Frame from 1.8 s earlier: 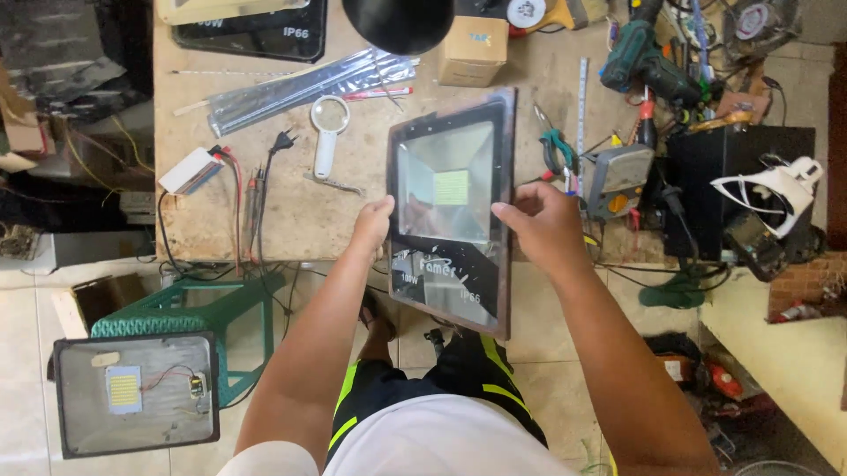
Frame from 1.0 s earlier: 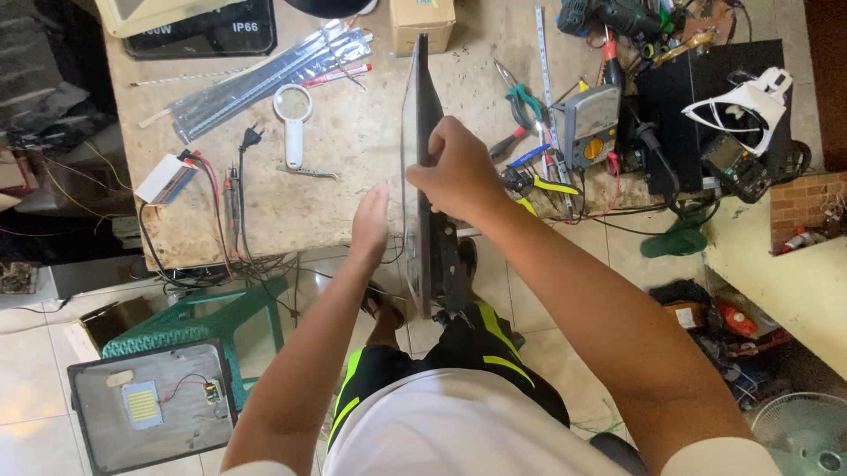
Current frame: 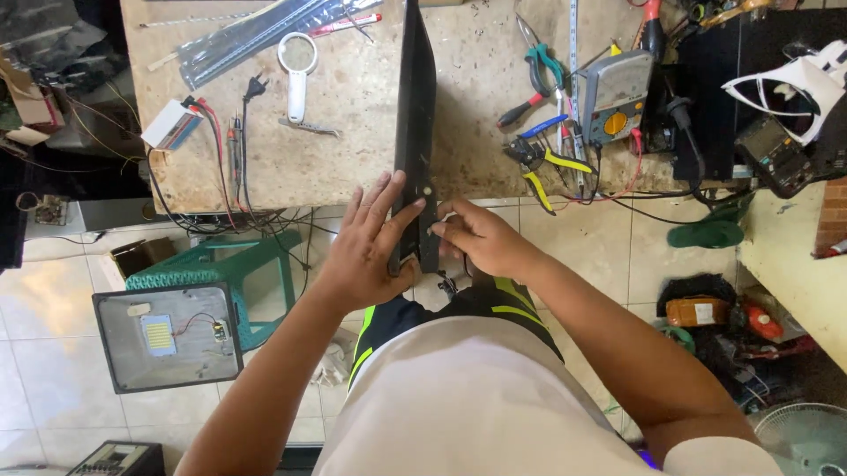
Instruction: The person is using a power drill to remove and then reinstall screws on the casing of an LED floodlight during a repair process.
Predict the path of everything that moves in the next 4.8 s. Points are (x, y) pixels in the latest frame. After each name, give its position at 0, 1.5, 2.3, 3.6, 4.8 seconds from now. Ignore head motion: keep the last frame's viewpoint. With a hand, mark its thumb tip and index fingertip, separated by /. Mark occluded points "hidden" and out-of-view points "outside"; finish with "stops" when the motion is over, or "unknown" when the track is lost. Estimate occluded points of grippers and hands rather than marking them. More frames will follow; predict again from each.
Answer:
black Famer 100W LED floodlight: (416, 139) (402, 135) (423, 132) (392, 137) (359, 157)
left hand: (414, 263)/(426, 202) (398, 265)/(373, 235) (430, 248)/(410, 182) (387, 263)/(357, 221) (326, 243)/(306, 212)
right hand: (443, 227)/(435, 223) (470, 251)/(471, 235) (478, 251)/(482, 225) (467, 209)/(472, 179) (443, 207)/(438, 191)

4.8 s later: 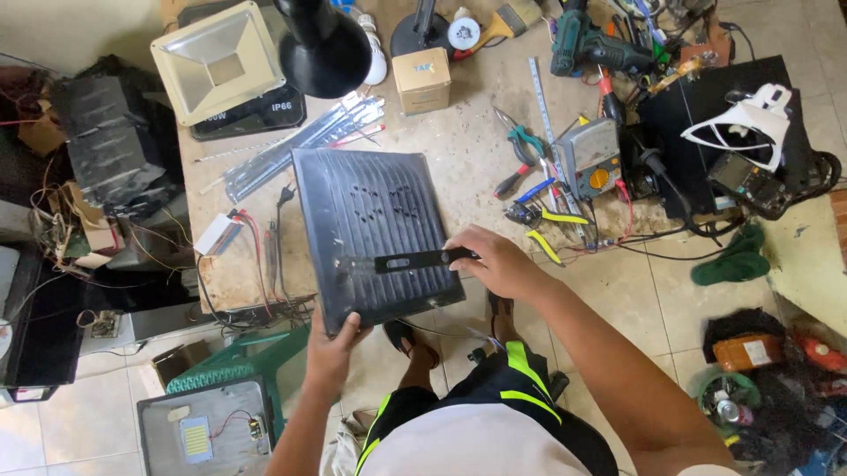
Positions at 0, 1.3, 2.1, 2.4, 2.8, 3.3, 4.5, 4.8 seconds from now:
black Famer 100W LED floodlight: (377, 235) (403, 212) (406, 209) (403, 213) (412, 212) (418, 211) (418, 217) (410, 218)
left hand: (355, 314)/(336, 290) (385, 251)/(375, 229) (429, 254)/(411, 262) (426, 248)/(409, 256) (400, 275)/(386, 249) (381, 244)/(365, 224) (392, 291)/(381, 296) (379, 301)/(368, 297)
right hand: (456, 268)/(449, 254) (439, 257)/(436, 240) (441, 254)/(452, 252) (435, 246)/(447, 247) (513, 238)/(505, 212) (478, 220)/(473, 199) (408, 255)/(391, 227) (395, 244)/(388, 231)

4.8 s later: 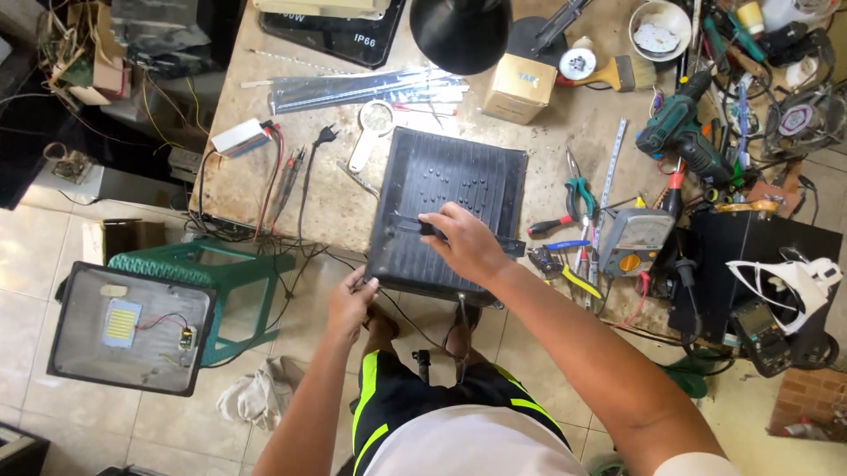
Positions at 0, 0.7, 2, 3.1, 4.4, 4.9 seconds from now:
black Famer 100W LED floodlight: (446, 216) (448, 211) (437, 211) (418, 195) (413, 202) (416, 204)
green-handled needle-nose pliers: (578, 185) (578, 185) (578, 185) (578, 185) (511, 161) (513, 155)
left hand: (377, 280)/(365, 269) (364, 262)/(348, 251) (316, 284)/(319, 284) (402, 252)/(409, 217) (428, 199)/(428, 165) (448, 198)/(448, 172)
right hand: (425, 236)/(423, 221) (412, 232)/(407, 217) (318, 249)/(314, 229) (254, 278)/(265, 294) (520, 173)/(506, 145) (505, 172)/(495, 145)

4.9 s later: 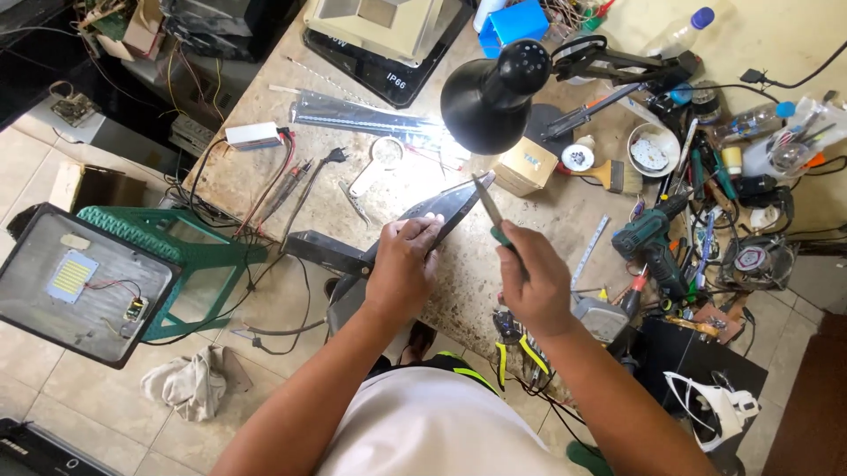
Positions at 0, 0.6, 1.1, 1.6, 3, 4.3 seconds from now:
black Famer 100W LED floodlight: (404, 249) (410, 251) (413, 252) (410, 254) (511, 319) (495, 259)
green-handled needle-nose pliers: (502, 233) (479, 234) (565, 260) (569, 241) hidden (573, 263)
left hand: (434, 251)/(440, 227) (435, 256)/(445, 232) (431, 257)/(436, 224) (427, 256)/(427, 226) (480, 212)/(485, 216) (379, 325)/(374, 307)
right hand: (492, 246)/(489, 221) (477, 253)/(475, 232) (555, 260)/(563, 248) (552, 254)/(570, 236) (607, 434)/(612, 439) (544, 266)/(550, 251)

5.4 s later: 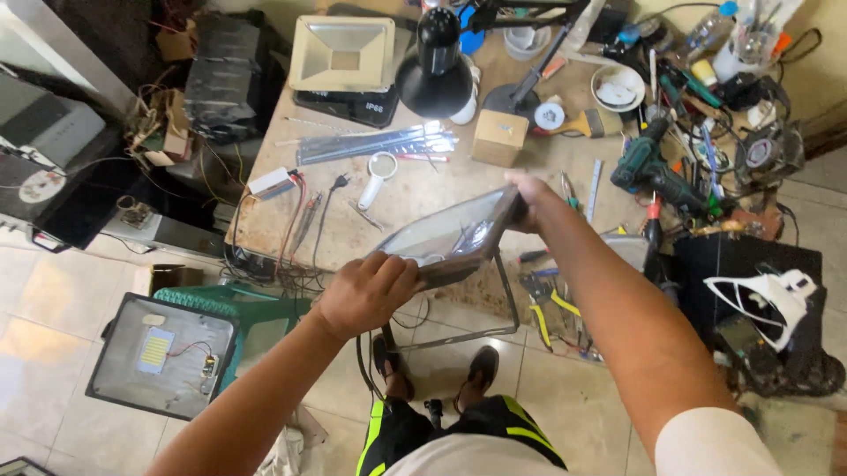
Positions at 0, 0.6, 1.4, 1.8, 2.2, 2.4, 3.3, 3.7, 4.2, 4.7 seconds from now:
black Famer 100W LED floodlight: (443, 241) (447, 206) (467, 215) (461, 208) (441, 237) (428, 255) (509, 250) (489, 259) (489, 250) (484, 245)
left hand: (418, 283)/(410, 268) (446, 181)/(427, 190) (488, 187)/(469, 197) (464, 181)/(445, 192) (422, 231)/(405, 233) (398, 251)/(387, 250) (393, 287)/(353, 254) (395, 257)/(393, 251) (389, 255)/(392, 249) (392, 261)/(397, 257)
right hand: (502, 173)/(497, 192) (524, 203)/(528, 199) (529, 225)/(531, 228) (544, 198)/(525, 215) (511, 198)/(493, 223) (503, 201)/(478, 243) (618, 233)/(606, 222) (601, 253)/(602, 252) (611, 250)/(606, 250) (588, 231)/(582, 235)

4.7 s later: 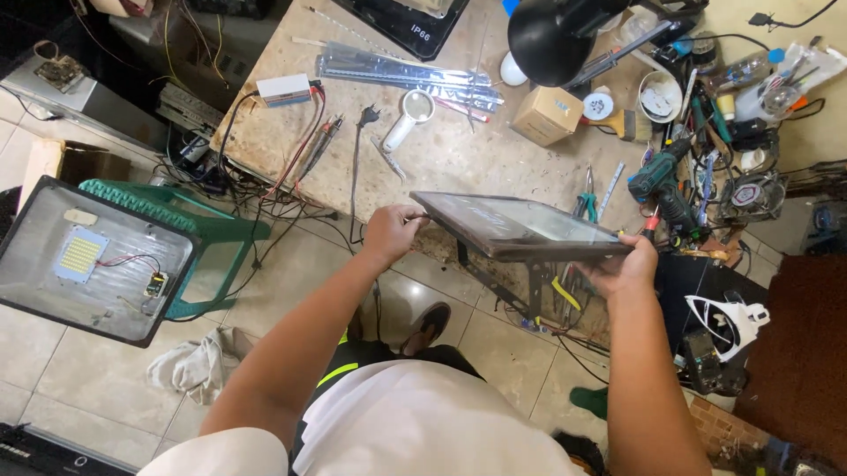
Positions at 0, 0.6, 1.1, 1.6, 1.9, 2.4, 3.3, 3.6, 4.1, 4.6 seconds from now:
black Famer 100W LED floodlight: (520, 226) (512, 236) (512, 239) (513, 248) (522, 256) (525, 191) (519, 196) (520, 202) (523, 205) (524, 213)
left hand: (423, 221)/(427, 217) (410, 229)/(416, 225) (413, 231)/(417, 226) (401, 195)/(406, 208) (413, 208)/(417, 209) (406, 195)/(412, 189) (445, 270)/(446, 259) (439, 272)/(449, 256) (368, 228)/(378, 220) (367, 182)/(364, 169)
right hand: (623, 238)/(607, 237) (611, 247)/(597, 244) (609, 249)/(596, 245) (608, 257)/(593, 254) (619, 251)/(611, 248) (647, 169)/(616, 157) (639, 159)/(614, 163) (636, 164)/(613, 168) (632, 176)/(612, 170) (634, 181)/(613, 177)

